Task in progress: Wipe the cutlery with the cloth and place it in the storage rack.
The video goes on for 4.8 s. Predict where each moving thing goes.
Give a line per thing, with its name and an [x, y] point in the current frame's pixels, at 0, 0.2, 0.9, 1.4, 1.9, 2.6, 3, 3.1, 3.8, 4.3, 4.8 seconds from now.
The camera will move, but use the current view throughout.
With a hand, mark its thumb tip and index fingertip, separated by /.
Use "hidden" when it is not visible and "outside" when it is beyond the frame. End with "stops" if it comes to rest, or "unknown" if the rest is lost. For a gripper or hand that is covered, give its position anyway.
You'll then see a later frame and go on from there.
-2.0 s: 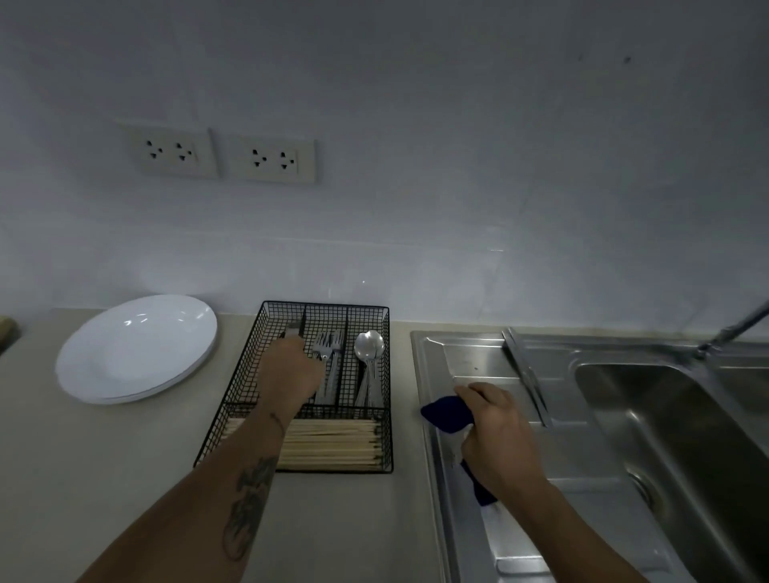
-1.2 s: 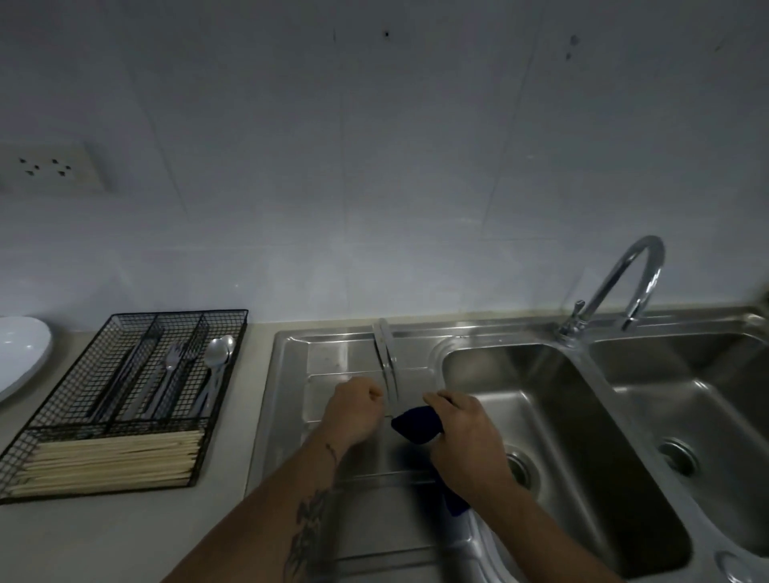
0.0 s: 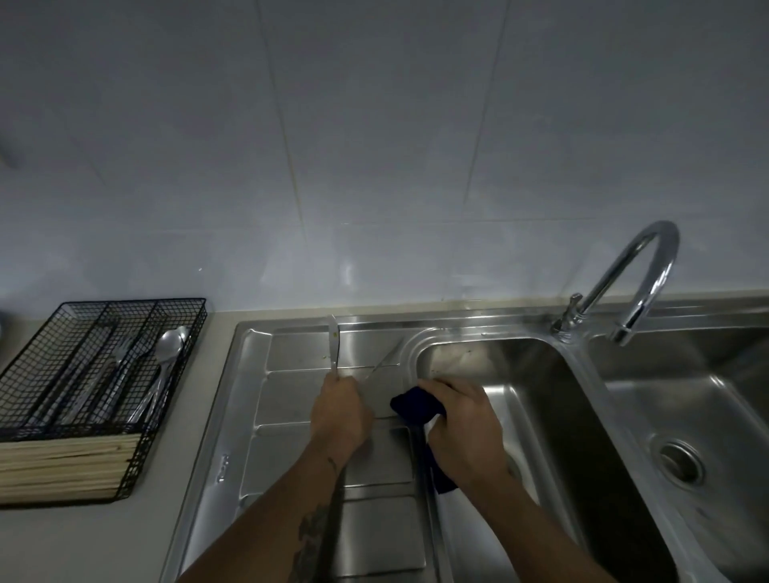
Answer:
dark blue cloth: [418, 409] [407, 400] [274, 421] [240, 447] [225, 436] [234, 442] [276, 456] [261, 476] [243, 441] [249, 419] [221, 415]
steel table knife: [375, 370] [372, 384] [239, 435] [199, 451] [195, 439] [205, 446] [197, 439] [201, 420] [191, 419] [178, 394] [185, 405]
left hand: [356, 400]/[355, 398] [344, 415]/[357, 402] [217, 450]/[232, 443] [156, 453]/[174, 462] [186, 453]/[186, 456] [189, 453]/[178, 472] [188, 445]/[186, 458] [192, 435]/[199, 437] [181, 422]/[176, 423] [177, 403]/[171, 403] [171, 397]/[183, 397]
right hand: [439, 426]/[421, 391] [424, 423]/[410, 381] [294, 485]/[280, 419] [258, 494]/[246, 429] [245, 496]/[221, 429] [257, 467]/[232, 423] [300, 452]/[288, 401] [289, 461]/[273, 410] [237, 514]/[246, 437] [267, 453]/[257, 399] [237, 482]/[223, 408]

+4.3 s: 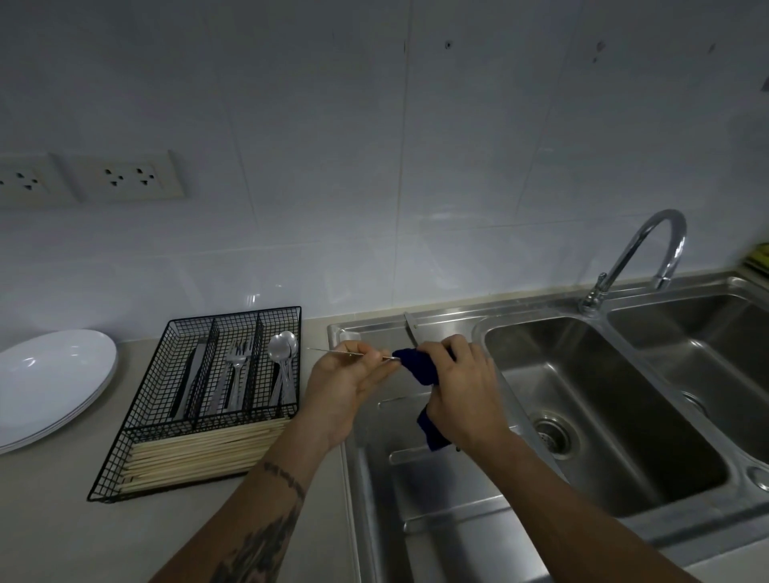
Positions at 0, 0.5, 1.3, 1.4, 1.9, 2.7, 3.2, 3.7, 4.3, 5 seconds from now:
dark blue cloth: [419, 370] [393, 372] [294, 392] [289, 391] [299, 381] [424, 386] [502, 399] [483, 392] [452, 370] [441, 383]
steel table knife: [367, 355] [348, 375] [186, 378] [178, 370] [190, 350] hidden hidden hidden hidden hidden
steel table knife: [411, 333] [411, 333] [411, 333] [411, 333] [411, 333] [411, 333] [419, 337] [424, 364] [426, 378] [395, 392]
left hand: [380, 355]/[378, 355] [351, 363]/[353, 365] [185, 351]/[198, 357] [178, 347]/[189, 353] [187, 366]/[196, 369] [374, 363]/[385, 355] [435, 369]/[423, 359] [420, 385]/[416, 373] [414, 384]/[422, 383] [356, 399]/[378, 396]
right hand: [437, 394]/[425, 353] [413, 423]/[398, 364] [324, 414]/[301, 378] [319, 407]/[295, 376] [328, 404]/[304, 366] [450, 410]/[427, 379] [525, 396]/[498, 373] [504, 394]/[482, 368] [479, 410]/[459, 361] [463, 412]/[445, 362]

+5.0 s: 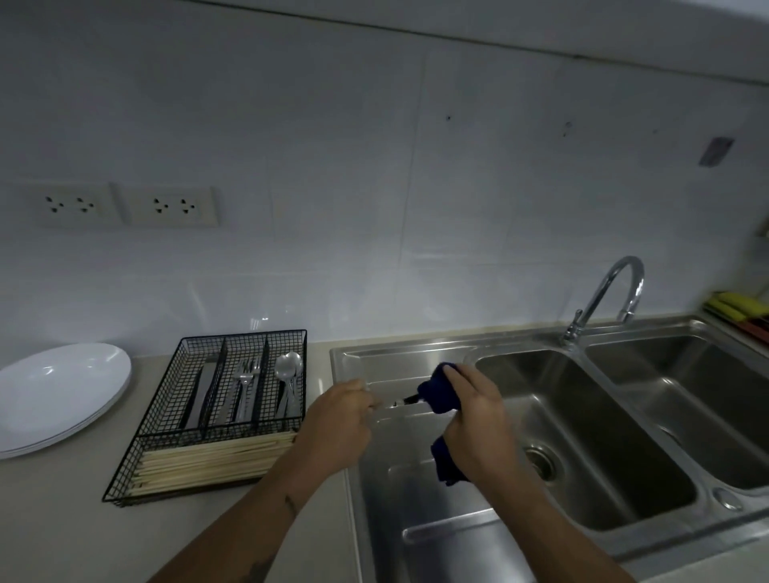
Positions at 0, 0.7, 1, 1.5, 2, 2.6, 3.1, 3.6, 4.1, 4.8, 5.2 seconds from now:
dark blue cloth: [440, 394] [438, 430] [431, 434] [443, 457] [430, 411] [405, 403] [343, 415] [302, 420] [293, 406] [311, 419] [321, 446]
steel table knife: [399, 403] [400, 437] [406, 438] [397, 402] [388, 402] [374, 391] [298, 405] [193, 417] [180, 378] [194, 362] hidden
left hand: [365, 406]/[384, 404] [389, 433]/[384, 448] [408, 435]/[410, 449] [396, 406]/[398, 403] [377, 399]/[378, 387] [375, 392]/[381, 394] [303, 403]/[308, 403] [187, 397]/[192, 398] [181, 365]/[190, 371] [205, 384]/[213, 377] [304, 420]/[309, 460]
right hand: [460, 421]/[444, 376] [460, 462]/[444, 415] [453, 457]/[435, 414] [474, 430]/[458, 385] [443, 455]/[434, 399] [417, 460]/[405, 395] [370, 471]/[346, 405] [336, 466]/[306, 409] [319, 425]/[292, 387] [330, 438]/[312, 395] [338, 456]/[324, 410]

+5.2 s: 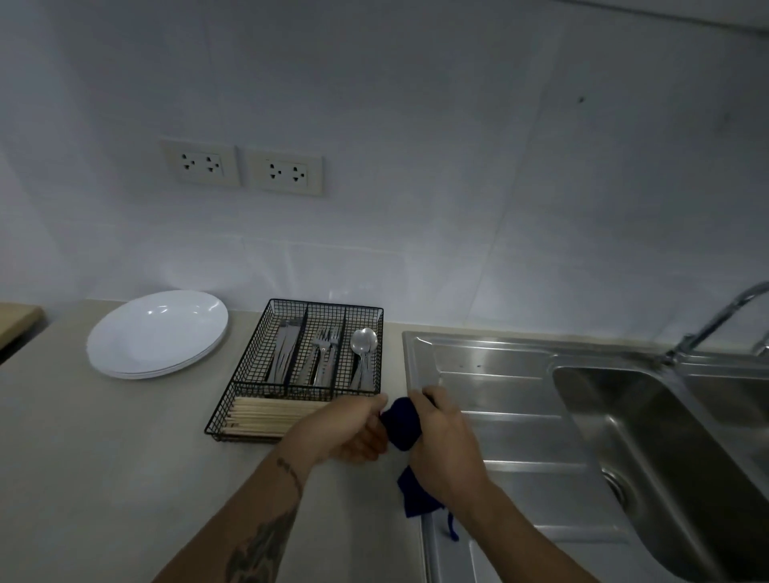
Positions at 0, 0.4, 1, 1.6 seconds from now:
dark blue cloth: [402, 427] [429, 449] [452, 528] [462, 547]
left hand: [389, 399]/[390, 438] [425, 456]/[425, 438] [435, 523]/[422, 530] [458, 565]/[441, 506]
right hand: [419, 440]/[408, 393] [442, 522]/[440, 434] [491, 564]/[477, 519] [478, 582]/[470, 521]

